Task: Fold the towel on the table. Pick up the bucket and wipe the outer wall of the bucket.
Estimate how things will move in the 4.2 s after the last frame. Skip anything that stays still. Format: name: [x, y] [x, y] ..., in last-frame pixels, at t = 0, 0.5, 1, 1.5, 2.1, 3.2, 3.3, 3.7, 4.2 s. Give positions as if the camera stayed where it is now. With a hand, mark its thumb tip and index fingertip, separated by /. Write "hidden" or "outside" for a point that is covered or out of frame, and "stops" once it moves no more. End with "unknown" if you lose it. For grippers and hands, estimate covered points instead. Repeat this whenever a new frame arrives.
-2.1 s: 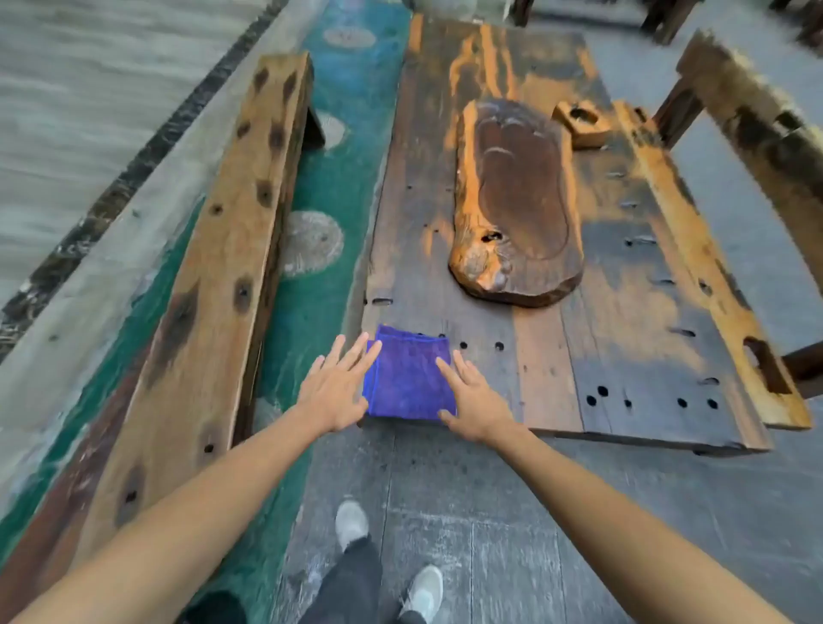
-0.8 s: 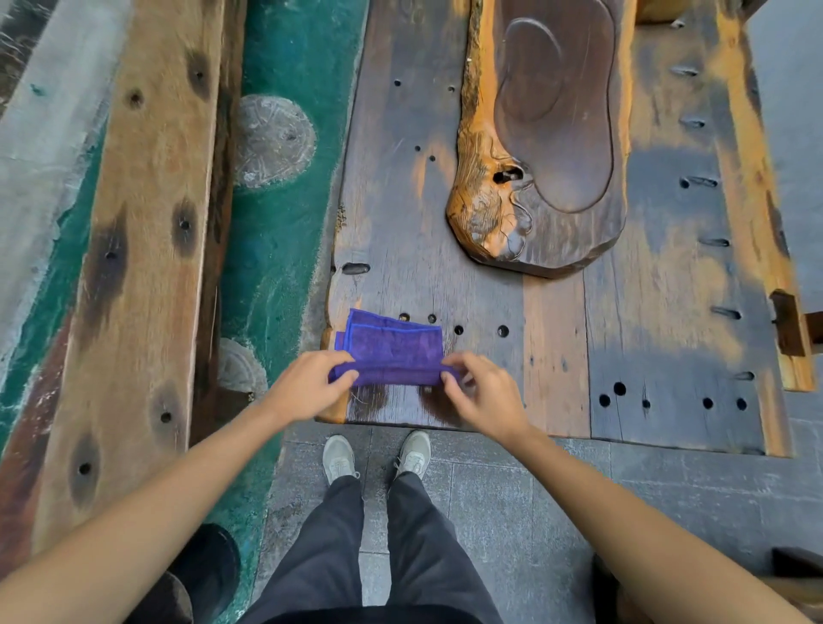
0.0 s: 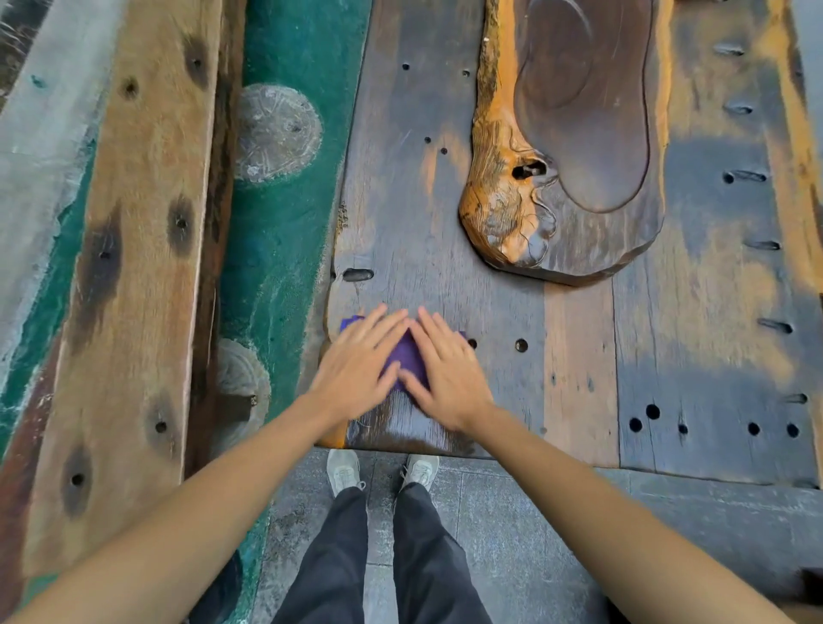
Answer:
purple towel: [403, 351] [397, 358] [428, 375] [416, 389] [421, 316] [365, 434] [330, 461] outside outside
left hand: [394, 363]/[400, 322] [405, 393]/[412, 335] [440, 377]/[447, 371] [424, 387]/[433, 373] [392, 309]/[416, 298] [367, 430]/[344, 396] [320, 452]/[306, 425] outside outside
right hand: [404, 370]/[416, 324] [426, 392]/[429, 349] [453, 304]/[459, 304] [418, 377]/[410, 370] [462, 321]/[432, 329] [356, 409]/[347, 407] [319, 435]/[308, 439] outside outside

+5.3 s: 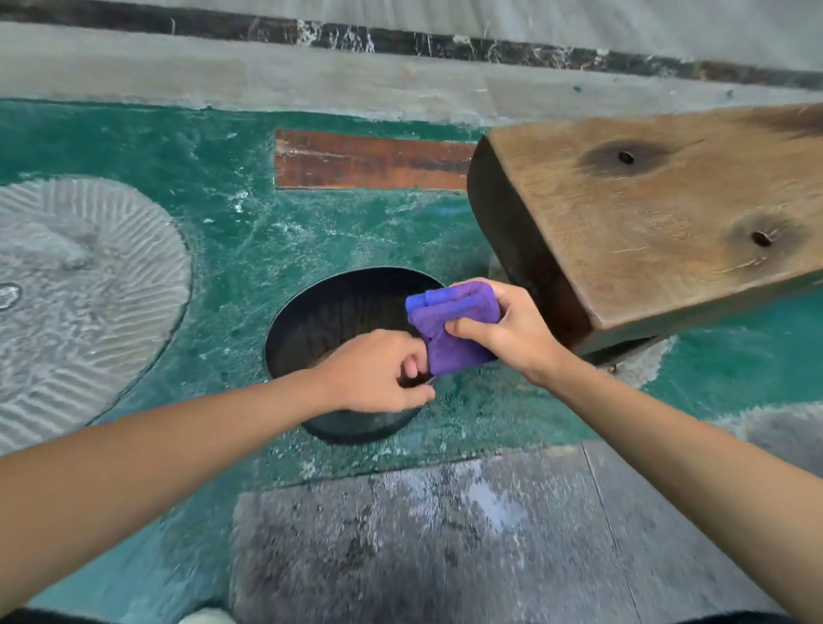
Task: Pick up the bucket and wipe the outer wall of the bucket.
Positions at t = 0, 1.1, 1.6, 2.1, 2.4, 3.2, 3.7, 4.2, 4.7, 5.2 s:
purple towel: [453, 327] [461, 240] [429, 246] [408, 319] [412, 388] [414, 244] [389, 311] [423, 428] [478, 259] [400, 303]
black bucket: [354, 350] [372, 357] [381, 351] [370, 331] [368, 329] [378, 344] [378, 337] [388, 341] [401, 343] [398, 340]
left hand: [433, 392]/[418, 376] [365, 272]/[392, 273] [382, 248]/[412, 230] [363, 238]/[389, 224] [361, 236]/[387, 222] [336, 259]/[363, 244] [338, 251]/[364, 233] [371, 256]/[375, 243] [357, 270]/[382, 243] [357, 258]/[372, 243]
right hand: [453, 329]/[445, 300] [468, 241]/[449, 222] [435, 265]/[418, 220] [422, 341]/[391, 316] [423, 415]/[394, 398] [424, 258]/[393, 240] [402, 336]/[373, 305] [433, 452]/[403, 434] [484, 262]/[463, 238] [400, 324]/[384, 294]

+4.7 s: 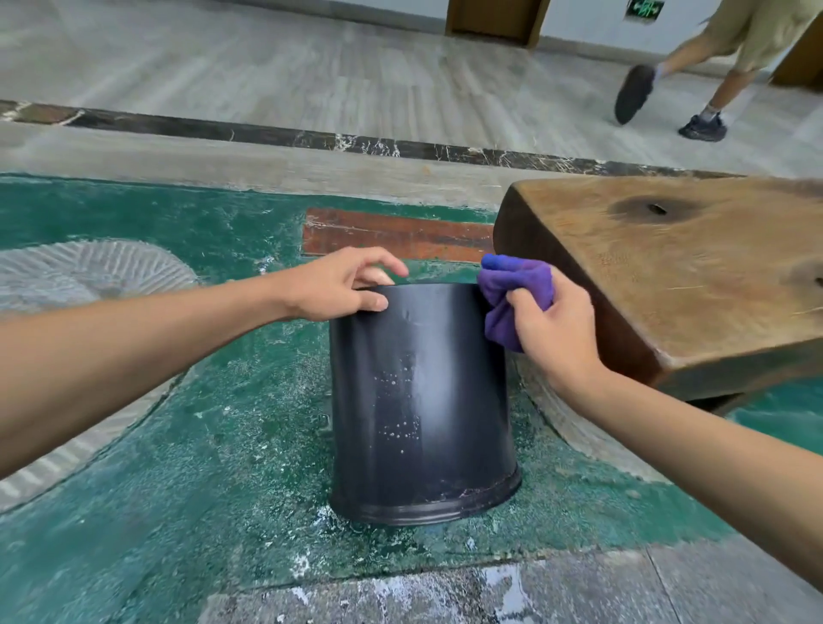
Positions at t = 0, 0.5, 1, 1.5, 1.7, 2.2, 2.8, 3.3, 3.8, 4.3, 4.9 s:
purple towel: [514, 296] [427, 344] [448, 494] [480, 344] [438, 333] [454, 309] [430, 270] [351, 437] [490, 309] [456, 267] [396, 497]
black bucket: [423, 403] [420, 400] [410, 399] [356, 415] [358, 422] [371, 404] [385, 398] [380, 385] [369, 401] [402, 404] [396, 388]
left hand: [381, 307]/[408, 282] [381, 297]/[398, 284] [367, 299]/[380, 291] [366, 295]/[386, 285] [379, 303]/[388, 295] [343, 271]/[365, 268] [364, 268]/[388, 257] [343, 269]/[365, 264] [339, 273]/[364, 267] [386, 275]/[409, 258] [378, 268]/[398, 254]
right hand: [522, 299]/[497, 274] [426, 369]/[409, 333] [463, 524]/[423, 498] [488, 337]/[462, 333] [441, 325]/[438, 327] [460, 298]/[456, 294] [428, 284]/[408, 250] [359, 476]/[323, 436] [490, 321]/[474, 289] [449, 281]/[426, 268] [394, 516]/[365, 491]

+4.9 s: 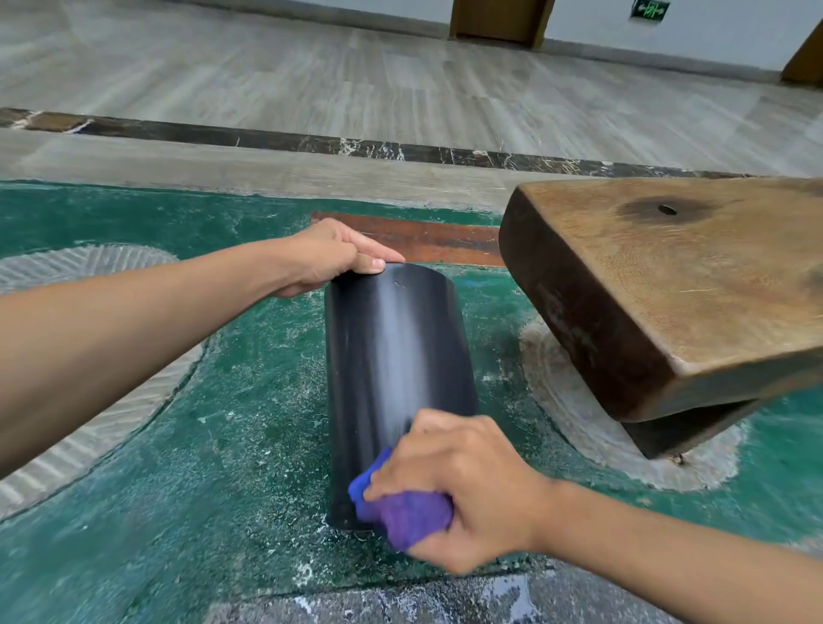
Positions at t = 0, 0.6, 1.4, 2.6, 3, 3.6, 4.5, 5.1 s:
purple towel: [401, 506] [495, 280] [427, 456] [525, 450] [502, 288] [417, 339] [496, 275] [422, 340]
black bucket: [401, 392] [427, 412] [421, 393] [448, 434] [386, 432] [391, 384] [406, 383] [404, 378]
left hand: [382, 271]/[403, 257] [397, 279]/[428, 269] [396, 270]/[422, 261] [388, 303]/[398, 305] [358, 296]/[373, 300] [368, 268]/[381, 261] [368, 282]/[394, 276] [377, 273]/[401, 257]
right hand: [399, 525]/[369, 499] [497, 283]/[473, 278] [424, 475]/[396, 454] [542, 450]/[495, 436] [505, 288]/[477, 265] [410, 358]/[398, 328] [501, 282]/[473, 255] [433, 368]/[395, 327]

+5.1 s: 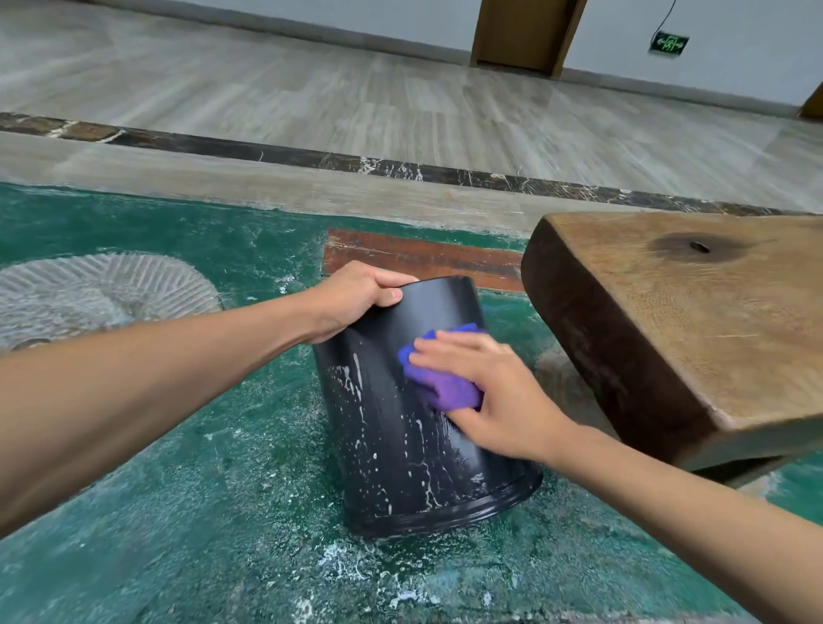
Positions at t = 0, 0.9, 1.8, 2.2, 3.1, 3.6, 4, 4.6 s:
purple towel: [441, 372] [522, 312] [437, 546] [541, 333] [441, 539] [532, 370] [497, 318] [476, 539]
black bucket: [419, 409] [444, 426] [445, 426] [453, 443] [462, 420] [451, 415] [452, 424] [461, 420]
left hand: [397, 298]/[423, 283] [422, 315]/[456, 303] [424, 317]/[457, 304] [420, 332]/[445, 321] [428, 324]/[446, 331] [389, 338]/[436, 324] [395, 341]/[439, 323] [414, 336]/[415, 342]
right hand: [451, 401]/[414, 357] [527, 321]/[501, 304] [448, 561]/[403, 523] [551, 330]/[529, 296] [453, 583]/[415, 552] [535, 378]/[508, 351] [491, 328]/[470, 306] [490, 554]/[447, 534]

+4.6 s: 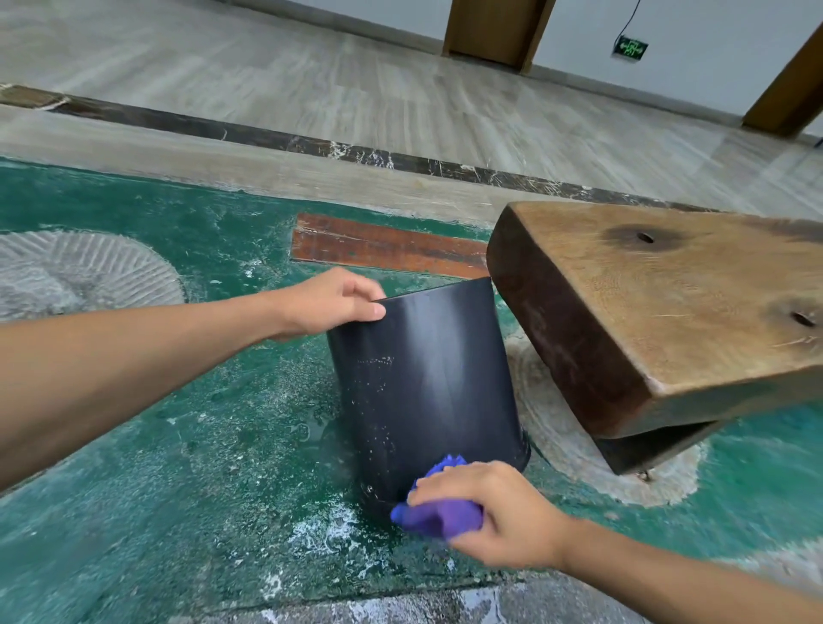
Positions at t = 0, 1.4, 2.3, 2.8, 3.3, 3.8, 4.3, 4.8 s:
purple towel: [440, 504] [460, 305] [406, 472] [455, 353] [493, 340] [443, 300] [412, 539] [476, 296]
black bucket: [427, 395] [369, 420] [378, 427] [364, 433] [392, 433] [412, 428] [397, 406] [439, 435]
left hand: [383, 315]/[384, 322] [376, 296]/[408, 288] [419, 299]/[440, 300] [409, 290]/[419, 294] [379, 289]/[395, 295] [396, 289]/[414, 285] [379, 286]/[395, 281] [441, 296]/[459, 294]
right hand: [452, 518]/[412, 501] [452, 302]/[434, 295] [407, 447]/[388, 411] [452, 331]/[466, 337] [497, 321]/[493, 324] [434, 309]/[417, 279] [407, 569]/[370, 523] [472, 309]/[449, 285]

